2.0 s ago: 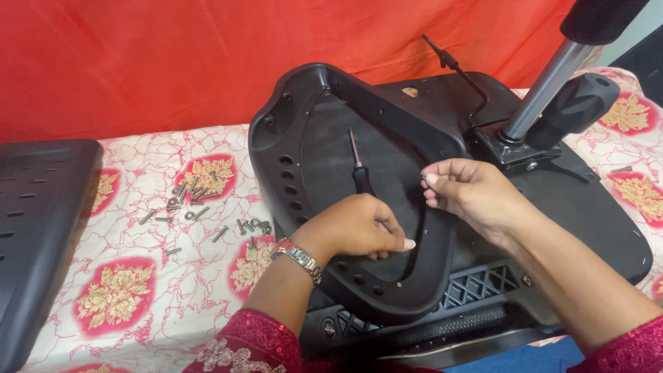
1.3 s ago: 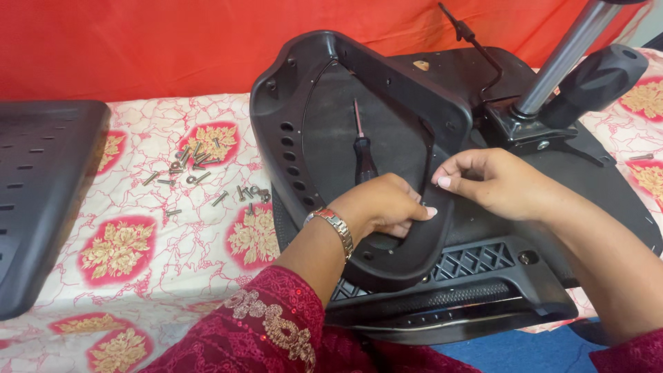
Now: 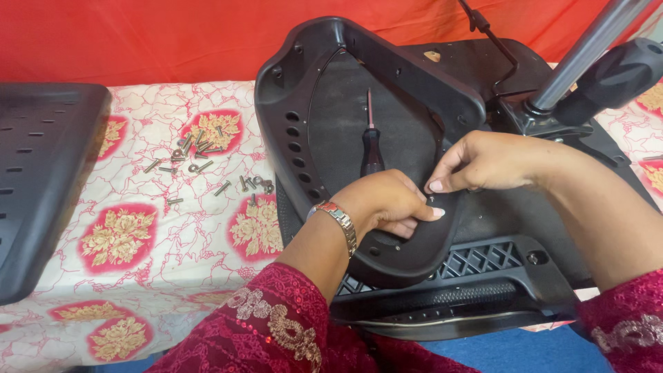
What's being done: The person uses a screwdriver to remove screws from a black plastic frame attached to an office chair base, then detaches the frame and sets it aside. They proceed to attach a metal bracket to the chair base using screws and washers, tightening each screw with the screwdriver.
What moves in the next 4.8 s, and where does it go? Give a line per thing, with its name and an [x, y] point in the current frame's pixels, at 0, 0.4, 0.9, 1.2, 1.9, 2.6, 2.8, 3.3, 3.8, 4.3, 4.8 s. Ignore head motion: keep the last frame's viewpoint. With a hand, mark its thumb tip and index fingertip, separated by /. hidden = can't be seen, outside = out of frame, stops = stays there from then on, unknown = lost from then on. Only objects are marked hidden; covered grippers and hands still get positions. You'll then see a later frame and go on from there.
black-handled screwdriver: [371, 137] [371, 137] [361, 135] [445, 74] [501, 95] [500, 97] [497, 98] [496, 100] [497, 98] [481, 93] [483, 93]
left hand: [439, 213]/[426, 210] [440, 213]/[427, 202] [440, 213]/[429, 206] [441, 212]/[429, 208] [443, 212]/[427, 206] [439, 214]/[427, 195] [440, 214]/[428, 196] [443, 214]/[430, 198] [439, 213]/[429, 198] [440, 210]/[426, 206] [439, 211]/[426, 206]
right hand: [436, 192]/[435, 192] [403, 160]/[369, 139] [375, 153]/[360, 117] [449, 45]/[461, 42] [521, 45]/[523, 57] [501, 64]/[524, 50] [498, 67]/[524, 48] [495, 66]/[521, 49] [489, 75]/[526, 45] [459, 104]/[482, 57] [453, 106]/[475, 70]

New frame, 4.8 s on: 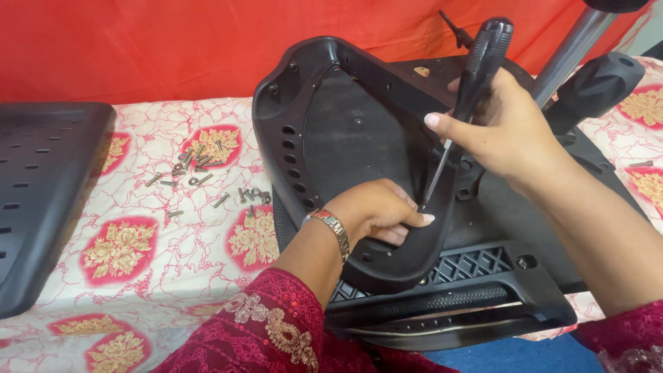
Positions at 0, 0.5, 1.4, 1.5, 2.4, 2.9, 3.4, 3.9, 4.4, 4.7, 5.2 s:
black plastic armrest frame: [291, 162] [292, 161] [292, 162] [291, 162] [293, 161] [293, 160] [292, 161] [293, 163] [293, 163] [282, 149] [282, 149]
black-handled screwdriver: [465, 107] [450, 109] [443, 117] [438, 118] [444, 118] [442, 118] [444, 120] [435, 123] [443, 116] [420, 126] [371, 174]
left hand: [430, 219]/[419, 215] [430, 219]/[420, 219] [429, 218]/[421, 219] [429, 217]/[421, 219] [431, 219]/[421, 219] [430, 218]/[421, 217] [428, 217]/[418, 214] [429, 218]/[420, 218] [436, 218]/[423, 220] [349, 159]/[342, 157] [224, 174]/[216, 162]
right hand: [438, 119]/[457, 86] [437, 124]/[433, 93] [431, 135]/[435, 85] [430, 141]/[421, 94] [427, 141]/[430, 86] [430, 139]/[424, 110] [431, 143]/[451, 101] [423, 144]/[420, 111] [419, 129]/[434, 96] [396, 142]/[409, 119] [391, 189]/[364, 174]

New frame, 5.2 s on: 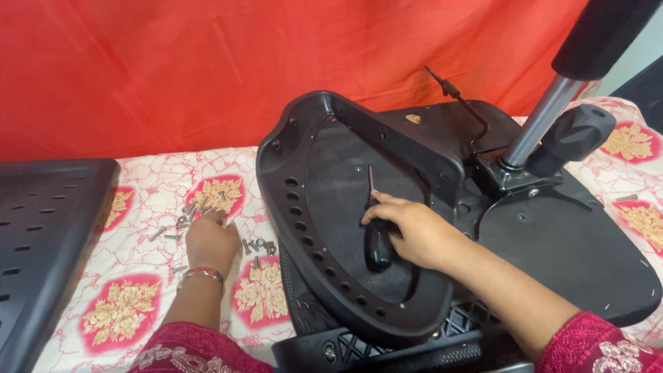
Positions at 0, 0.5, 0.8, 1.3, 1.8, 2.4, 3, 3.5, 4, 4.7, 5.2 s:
black-handled screwdriver: [375, 221] [377, 223] [370, 206] stops
small metal screw: hidden hidden [248, 173] [399, 185] [405, 182] [441, 181] [426, 208] stops
left hand: [231, 223]/[222, 212] [230, 225]/[230, 226] [258, 164]/[254, 166] [398, 183]/[403, 188] [401, 182]/[412, 191] [436, 216]/[428, 211] [433, 221]/[426, 220] [434, 217]/[432, 221] stops
right hand: [394, 234]/[368, 221] [402, 236]/[366, 226] [402, 222]/[375, 193] [408, 191]/[401, 184] [413, 185]/[408, 182] [447, 186]/[446, 174] [437, 204]/[432, 209] [436, 204]/[426, 208] [439, 202]/[430, 204] [443, 207]/[426, 205] [445, 210]/[431, 207]

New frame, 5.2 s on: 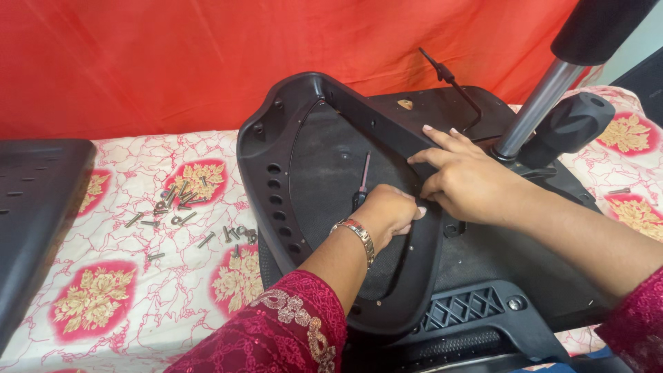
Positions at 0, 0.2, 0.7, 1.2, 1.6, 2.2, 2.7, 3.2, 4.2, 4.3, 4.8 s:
black-handled screwdriver: [359, 196] [359, 196] [361, 197] [344, 194] [345, 196] [419, 78] [469, 100] [467, 112] [465, 119] [463, 119] [451, 115]
right hand: [437, 200]/[422, 197] [434, 198]/[422, 193] [381, 188]/[353, 182] [357, 190]/[353, 175] [359, 204]/[336, 194] [402, 87]/[413, 58] [465, 77]/[468, 84] [459, 92]/[468, 94] [454, 104]/[465, 100] [450, 106]/[462, 104] [427, 116]/[454, 91]

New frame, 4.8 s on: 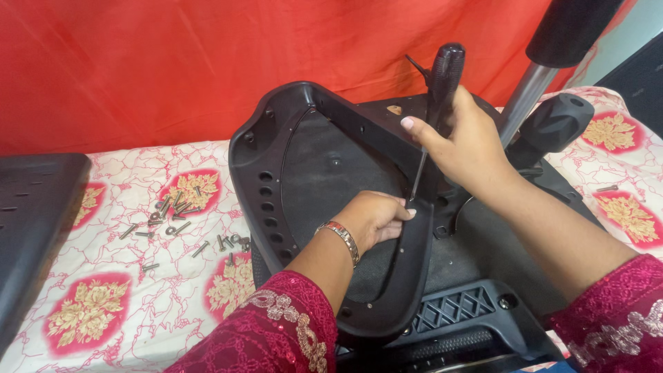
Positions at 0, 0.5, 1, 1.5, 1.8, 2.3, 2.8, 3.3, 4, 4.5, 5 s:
black-handled screwdriver: [433, 121] [438, 123] [447, 129] [444, 127] [444, 130] [442, 130] [442, 130] [443, 133] [448, 130] [443, 129] [450, 137]
right hand: [410, 122]/[435, 98] [419, 132]/[436, 104] [426, 140]/[431, 114] [424, 139]/[443, 107] [428, 144]/[438, 108] [425, 148]/[450, 113] [428, 146]/[431, 117] [426, 147]/[444, 110] [430, 142]/[449, 105] [427, 150]/[448, 118] [429, 141]/[439, 111]

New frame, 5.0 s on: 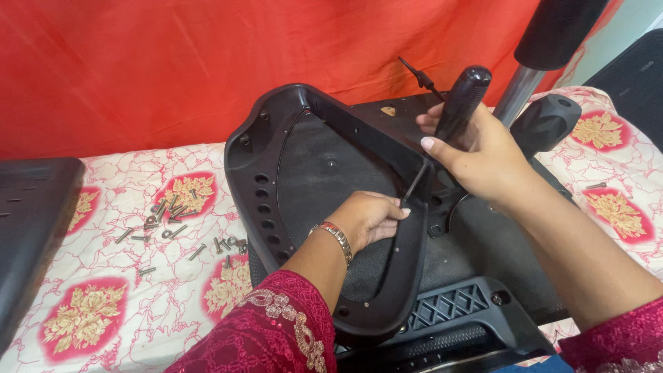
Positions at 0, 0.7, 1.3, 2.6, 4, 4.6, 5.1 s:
black plastic armrest frame: [264, 209] [266, 212] [265, 210] [256, 210] [395, 196] [306, 198] [214, 236]
black-handled screwdriver: [443, 137] [431, 131] [427, 136] [452, 194] [435, 218] [352, 231] [348, 239]
left hand: [406, 211]/[404, 204] [407, 213]/[405, 204] [408, 210]/[404, 203] [444, 168]/[399, 158] [245, 169]/[246, 182] [119, 198]/[138, 215] [13, 247]/[33, 258]
right hand: [423, 141]/[432, 111] [421, 149]/[441, 122] [415, 152]/[416, 120] [430, 161]/[433, 173] [403, 203]/[416, 199] [324, 197]/[325, 202] [328, 208]/[330, 210]

